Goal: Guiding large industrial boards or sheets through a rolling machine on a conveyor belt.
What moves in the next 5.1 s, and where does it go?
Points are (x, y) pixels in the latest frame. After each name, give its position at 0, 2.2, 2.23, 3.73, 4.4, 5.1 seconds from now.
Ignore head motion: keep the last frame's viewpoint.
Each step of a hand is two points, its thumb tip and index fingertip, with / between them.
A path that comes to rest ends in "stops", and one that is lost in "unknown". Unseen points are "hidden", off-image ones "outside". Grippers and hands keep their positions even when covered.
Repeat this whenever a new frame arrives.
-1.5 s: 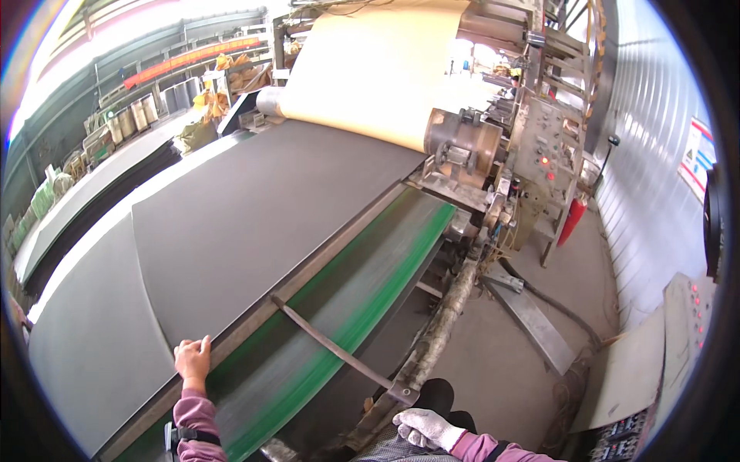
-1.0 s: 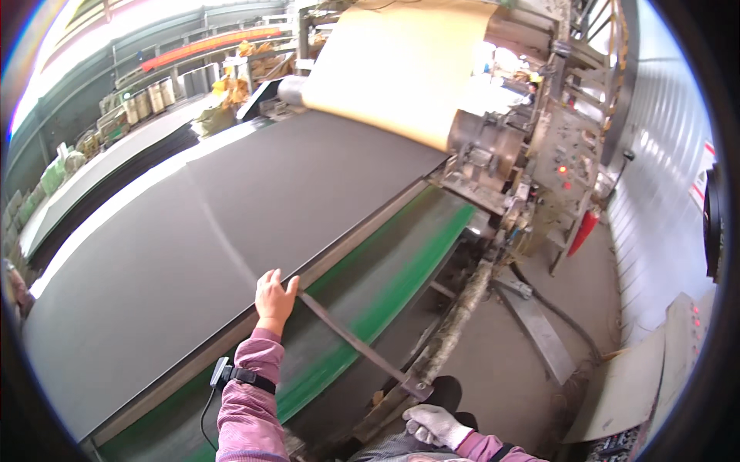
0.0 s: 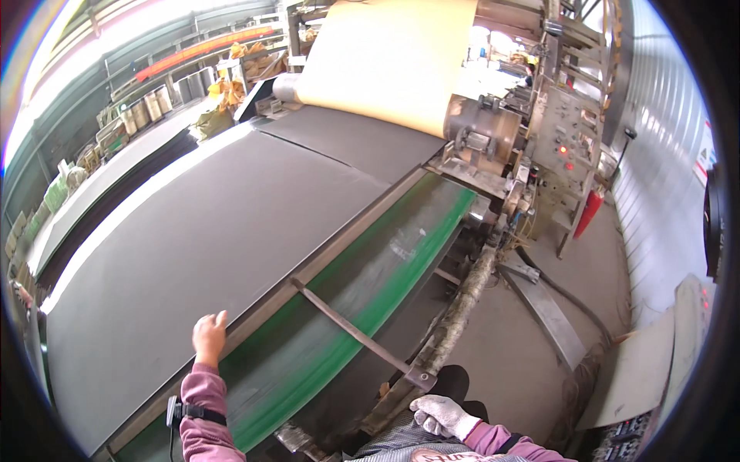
large dark gray sheet: (197, 248) (266, 192) (269, 191) (333, 148) (333, 148) hidden
large dark gray sheet: hidden (87, 329) (87, 329) (163, 262) (212, 225) (237, 212)
left hand: (218, 321)/(211, 317) (261, 306)/(243, 314) (266, 302)/(247, 310) (237, 296)/(227, 292) (214, 335)/(205, 347) (231, 316)/(231, 302)

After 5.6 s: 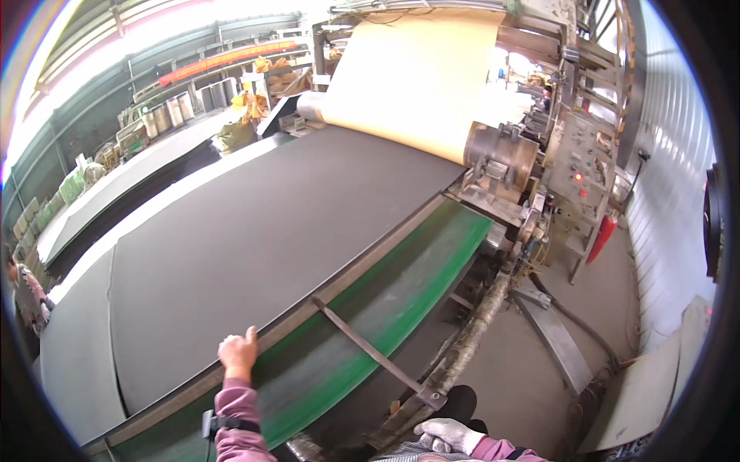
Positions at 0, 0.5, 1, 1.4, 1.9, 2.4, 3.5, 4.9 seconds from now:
large dark gray sheet: (266, 225) (294, 216) (315, 204) (343, 191) (343, 191) (343, 191) hidden hidden
large dark gray sheet: (79, 346) (79, 346) (79, 346) (175, 292) (182, 283) (221, 260) (273, 236) (314, 208)
left hand: (251, 328)/(238, 344) (205, 350)/(203, 363) (284, 314)/(271, 319) (253, 310)/(241, 306) (206, 349)/(190, 351) (184, 352)/(183, 356) (275, 307)/(271, 319) (266, 325)/(254, 332)

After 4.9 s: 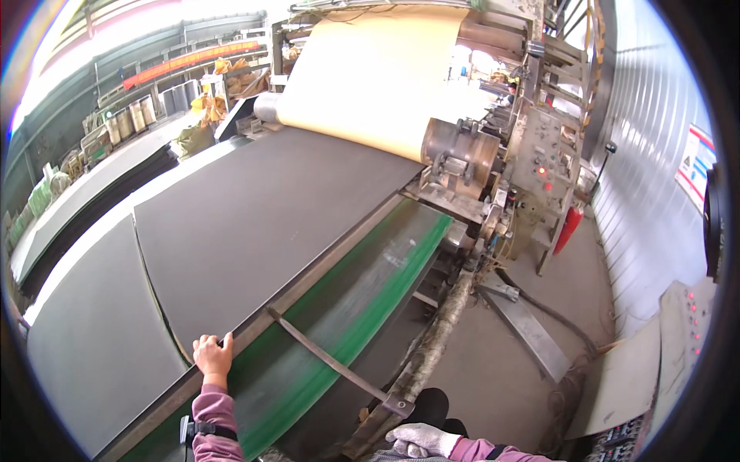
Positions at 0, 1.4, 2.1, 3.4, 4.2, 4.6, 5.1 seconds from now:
large dark gray sheet: (264, 214) (333, 163) hidden hidden hidden hidden hidden
large dark gray sheet: (92, 335) (173, 270) (201, 252) (244, 222) (279, 208) (282, 198) (282, 198)
large dark gray sheet: hidden hidden hidden (66, 335) (66, 335) (121, 312) (159, 283)
left hand: (228, 336)/(218, 343) (182, 355)/(181, 362) (212, 347)/(201, 360) (192, 348)/(193, 360) (266, 309)/(251, 313) (159, 376)/(149, 379) (216, 341)/(212, 345)

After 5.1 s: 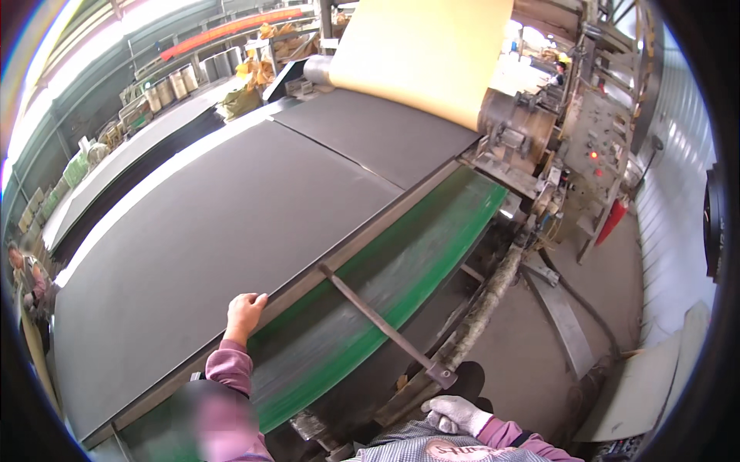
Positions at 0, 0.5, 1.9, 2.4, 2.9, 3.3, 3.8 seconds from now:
large dark gray sheet: (208, 237) (237, 220) (346, 156) stops
large dark gray sheet: hidden hidden hidden hidden hidden (141, 280) (201, 239)
left hand: (262, 297)/(256, 301) (179, 342)/(181, 353) unknown
right hand: (434, 404)/(426, 410) (431, 403)/(423, 409) (419, 406)/(415, 413) (418, 403)/(411, 407) (418, 406)/(417, 413) (428, 408)/(422, 414) (434, 406)/(428, 413)

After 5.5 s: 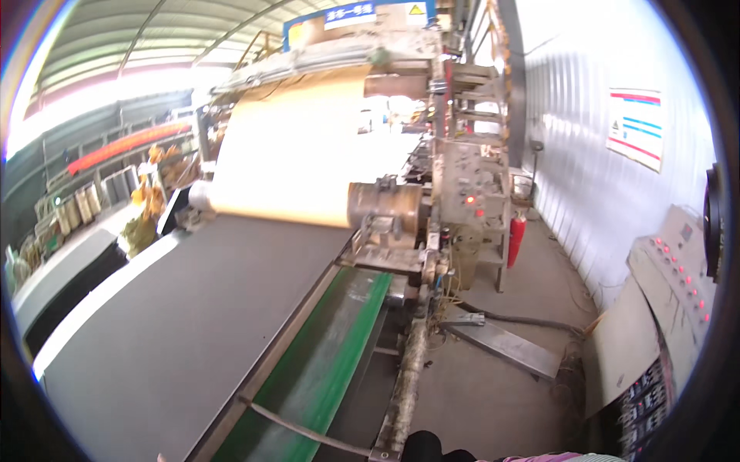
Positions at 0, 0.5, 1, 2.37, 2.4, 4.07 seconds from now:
large dark gray sheet: (185, 329) (196, 311) (205, 313) (247, 267) (247, 267) hidden
large dark gray sheet: hidden hidden hidden (128, 385) (132, 385) (177, 334)
left hand: (162, 460)/outside (181, 445)/(177, 438) (175, 457)/(175, 461) (171, 453)/(151, 457) (174, 450)/(156, 454) outside

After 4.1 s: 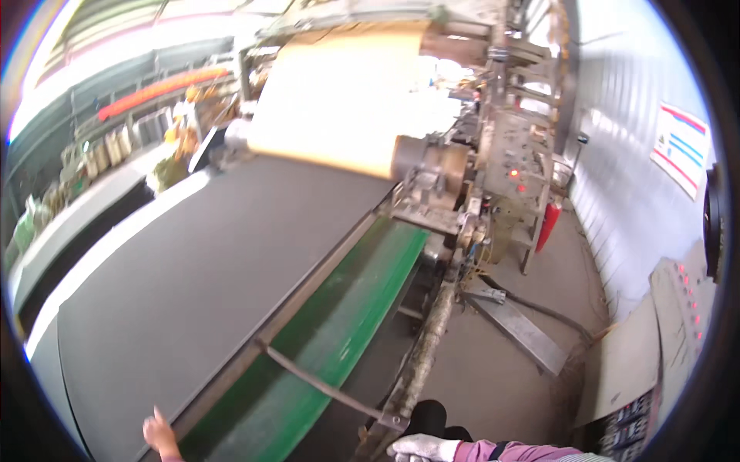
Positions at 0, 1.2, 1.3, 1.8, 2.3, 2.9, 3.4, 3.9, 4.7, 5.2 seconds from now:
large dark gray sheet: (202, 271) (247, 244) (250, 240) (280, 205) (280, 205) (280, 205) hidden hidden hidden hidden
large dark gray sheet: (49, 370) (49, 370) (49, 370) (112, 343) (148, 320) (201, 296) (212, 280) (222, 280) (225, 250) (232, 252)
left hand: (158, 419)/(153, 410) (227, 365)/(217, 369) (243, 351)/(232, 356) (168, 400)/(152, 399) (192, 393)/(180, 396) (152, 433)/(156, 445) (225, 377)/(213, 386) (228, 369)/(220, 364) (190, 381)/(186, 377) (213, 383)/(209, 378)

